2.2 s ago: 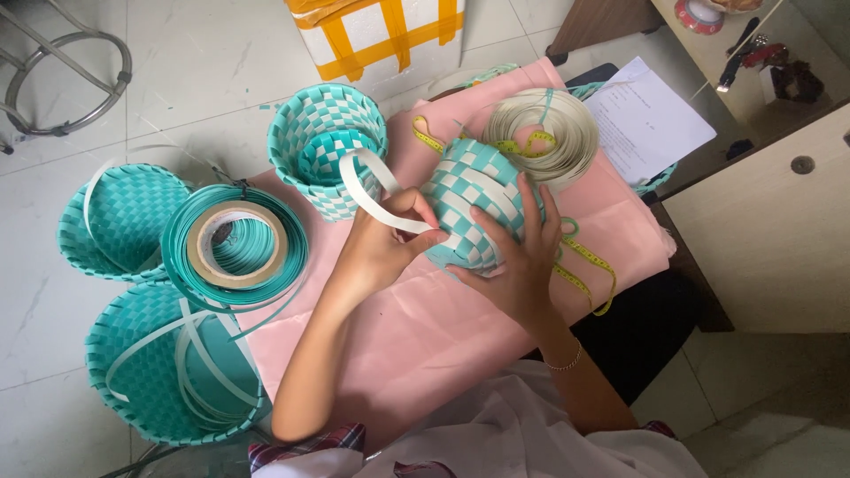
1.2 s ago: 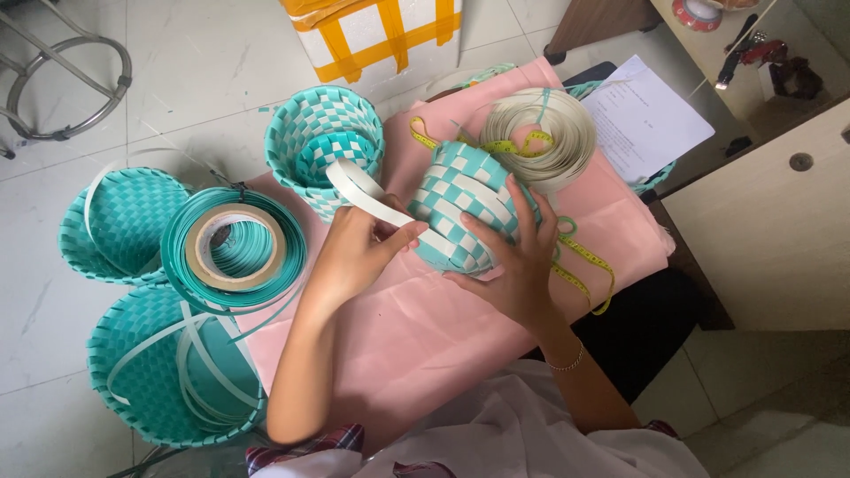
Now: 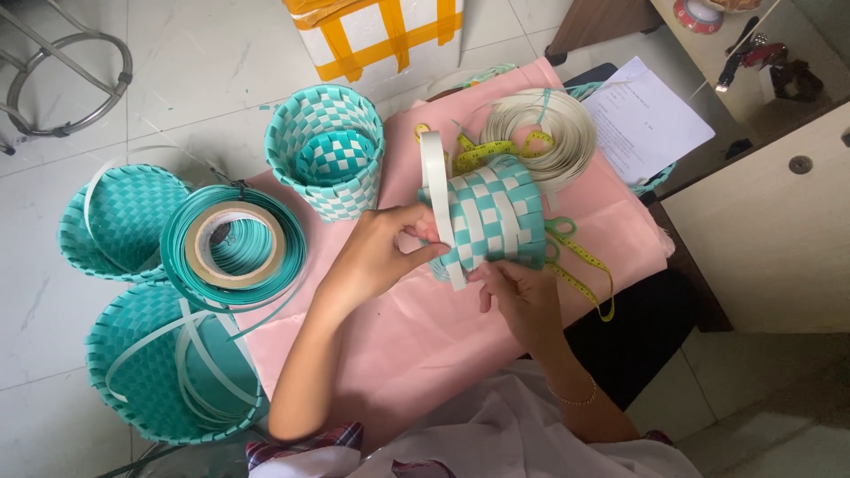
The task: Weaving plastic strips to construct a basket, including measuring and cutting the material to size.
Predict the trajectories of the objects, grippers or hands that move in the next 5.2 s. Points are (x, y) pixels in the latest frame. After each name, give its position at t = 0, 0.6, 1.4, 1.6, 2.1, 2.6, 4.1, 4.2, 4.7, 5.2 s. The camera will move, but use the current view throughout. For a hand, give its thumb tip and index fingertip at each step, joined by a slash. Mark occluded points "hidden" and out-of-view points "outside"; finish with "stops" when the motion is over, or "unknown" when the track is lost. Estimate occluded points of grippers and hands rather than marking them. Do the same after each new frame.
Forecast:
teal and white woven basket: (486, 216) (486, 212) (484, 203) (481, 198) (479, 197) (486, 201) (491, 204) (491, 203) stops
white plastic strip: (436, 186) (442, 172) (442, 234) (442, 253) (438, 298) (468, 289) (464, 284) (464, 284) (464, 284) (435, 252)
left hand: (439, 251)/(437, 242) (439, 265)/(438, 180) (466, 254)/(450, 173) (465, 248)/(444, 173) (461, 251)/(435, 169) (470, 260)/(423, 190) (474, 251)/(450, 180) (476, 252)/(452, 181) (465, 234)/(445, 173) (432, 207)/(421, 205)
right hand: (483, 267)/(474, 285) (471, 257)/(458, 272) (447, 321)/(441, 339) (446, 343)/(446, 364) (429, 403)/(434, 421) (464, 289)/(441, 302) (505, 240)/(559, 217) (493, 239)/(550, 209) (488, 249)/(522, 216) (487, 252)/(492, 235)

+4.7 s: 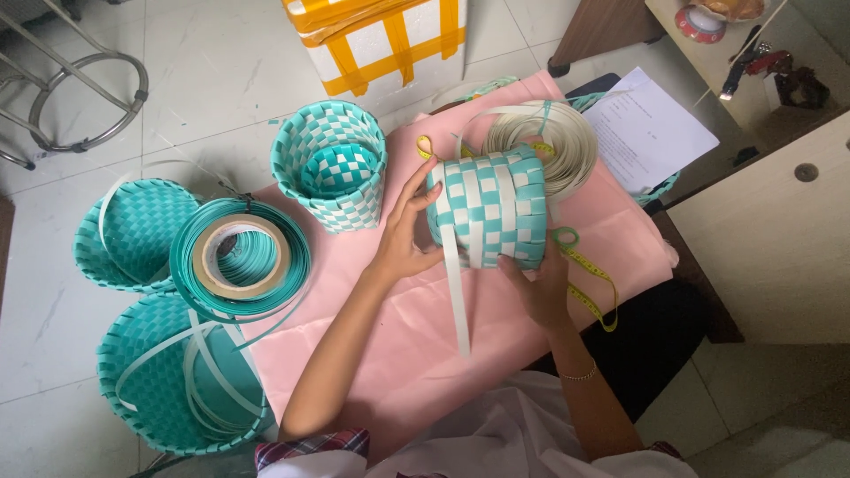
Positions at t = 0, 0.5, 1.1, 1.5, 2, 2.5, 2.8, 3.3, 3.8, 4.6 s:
teal and white woven basket: (487, 210) (494, 207) (483, 217) (489, 230) (490, 241) (493, 259) (494, 259) (493, 256) (502, 247) (498, 246)
white plastic strip: (454, 281) (433, 262) (433, 276) (440, 273) (433, 237) (433, 171) (432, 168) (438, 167) (454, 222) (462, 217)
left hand: (466, 244)/(446, 184) (433, 218)/(423, 215) (439, 261)/(452, 256) (448, 296)/(452, 297) (442, 279)/(442, 273) (438, 208)/(435, 203) (437, 204)/(434, 202) (443, 208)/(437, 205) (455, 226)/(454, 217) (470, 226)/(461, 226)
right hand: (490, 258)/(523, 226) (489, 261)/(494, 245) (493, 242)/(499, 247) (506, 251)/(505, 253) (498, 244)/(504, 257) (517, 258)/(512, 262) (520, 257)/(514, 257) (520, 247)/(514, 251) (532, 235)/(521, 250) (504, 241)/(504, 257)

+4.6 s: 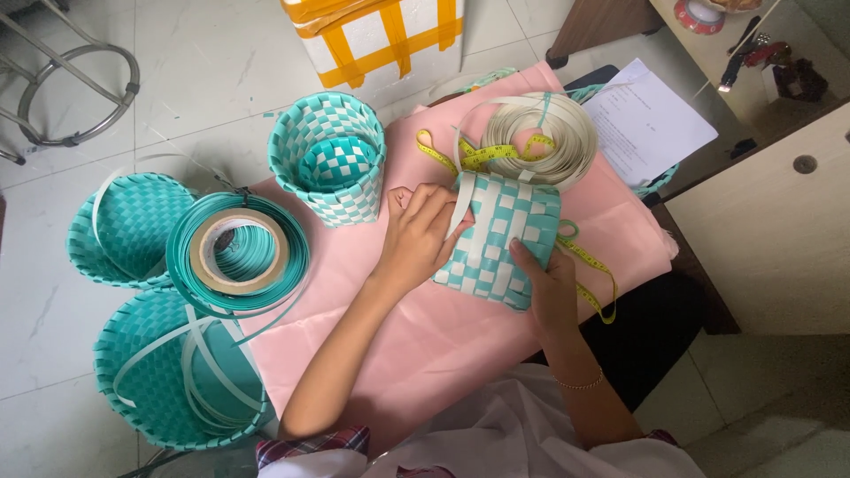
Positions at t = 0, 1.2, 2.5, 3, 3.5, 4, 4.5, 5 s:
teal and white woven basket: (498, 239) (508, 239) (501, 245) (503, 248) (512, 249) (519, 249) (515, 258) (510, 261)
white plastic strip: (461, 210) (473, 251) (443, 173) (480, 207) (465, 213) (466, 198) stops
left hand: (469, 220)/(460, 219) (436, 254)/(430, 266) (455, 208)/(449, 216) (463, 219)/(456, 218) (450, 212)/(463, 211) (465, 221)/(460, 225) (471, 226)/(466, 228) (472, 226)/(469, 226)
right hand: (503, 234)/(503, 251) (526, 236)/(524, 244) (515, 260)/(509, 256) (515, 260)/(511, 251) (543, 236)/(534, 240) (560, 245)/(560, 245) (553, 253)/(569, 245) (554, 259)/(560, 237)

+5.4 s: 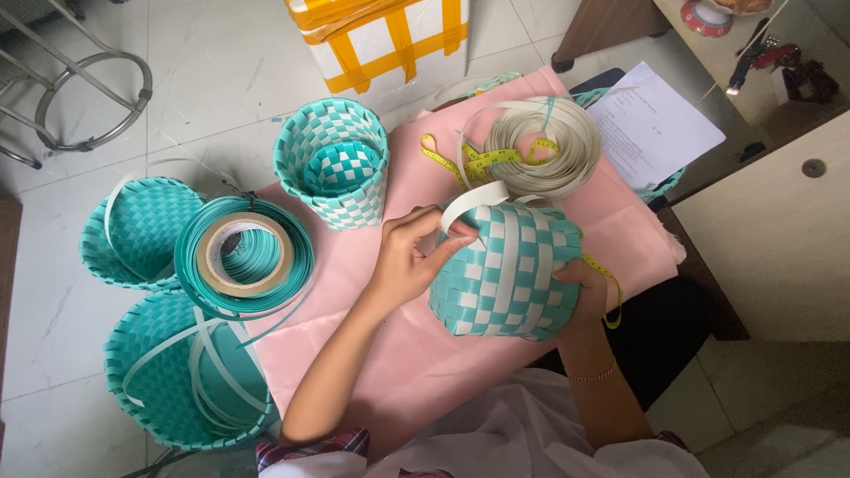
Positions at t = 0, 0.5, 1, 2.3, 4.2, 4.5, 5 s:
teal and white woven basket: (507, 268) (504, 269) (513, 268) (519, 263) (534, 242) stops
white plastic strip: (466, 202) (468, 222) (468, 209) (478, 203) (500, 306) stops
left hand: (475, 237)/(472, 235) (467, 249)/(462, 252) (474, 241)/(465, 240) (474, 279)/(449, 269) (482, 455)/(479, 444) unknown
right hand: (542, 249)/(541, 232) (527, 256)/(555, 254) (529, 266)/(557, 265) (530, 266)/(558, 253) (573, 225)/(559, 205) (695, 412)/(688, 379) (687, 335)/(643, 376)

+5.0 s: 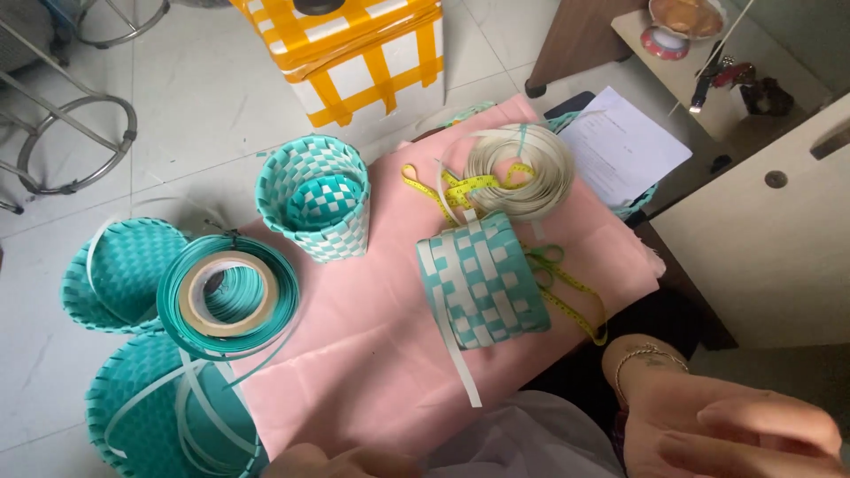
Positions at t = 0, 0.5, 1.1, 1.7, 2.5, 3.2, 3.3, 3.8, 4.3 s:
teal and white woven basket: (481, 281) (481, 281) (485, 297) (489, 286) (498, 273) (498, 275) stops
white plastic strip: (452, 345) (452, 345) (446, 361) (432, 318) (436, 274) (430, 248) (429, 246) (425, 250) (426, 259)
right hand: (630, 367)/(607, 410) (604, 324)/(614, 269) (486, 301)/(513, 319) (495, 280)/(517, 299) (489, 314)/(508, 278) (487, 318)/(495, 285) stops

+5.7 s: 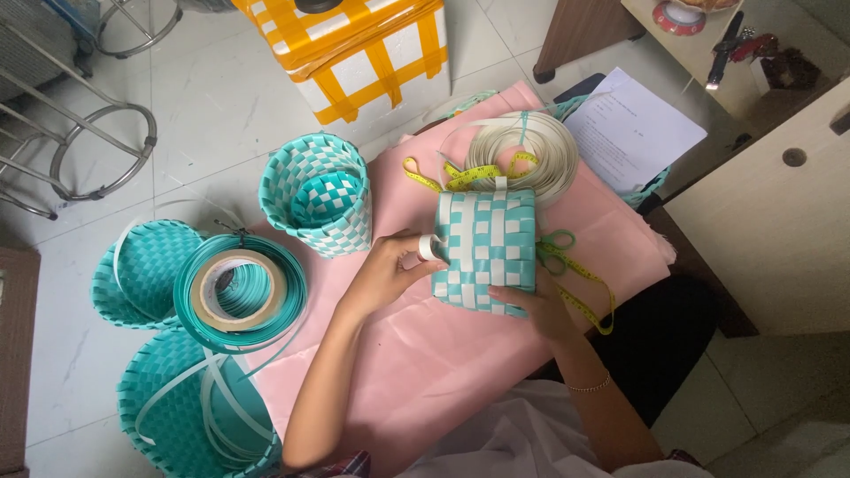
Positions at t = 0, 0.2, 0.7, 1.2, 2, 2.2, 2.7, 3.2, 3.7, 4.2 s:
teal and white woven basket: (485, 251) (485, 246) (481, 247) (484, 243) (479, 243) (482, 240) (494, 240) (498, 235) (492, 236) (488, 255)
white plastic strip: (426, 247) (425, 234) (423, 240) (420, 230) (420, 230) (420, 230) (446, 228) (463, 275) (453, 276) (436, 264)
left hand: (446, 266)/(444, 265) (444, 249)/(438, 249) (439, 258)/(423, 261) (449, 288)/(426, 276) (435, 285)/(418, 261) (440, 276)/(425, 263) (435, 259)/(436, 275) (449, 300)/(452, 303) (455, 302)/(438, 297) (436, 273)/(439, 277)
right hand: (477, 283)/(494, 254) (472, 273)/(495, 250) (463, 273)/(482, 247) (453, 261)/(491, 243) (463, 251)/(479, 262) (467, 250)/(483, 261) (498, 243)/(503, 253) (516, 235)/(519, 240) (505, 234)/(511, 244) (486, 298)/(503, 254)

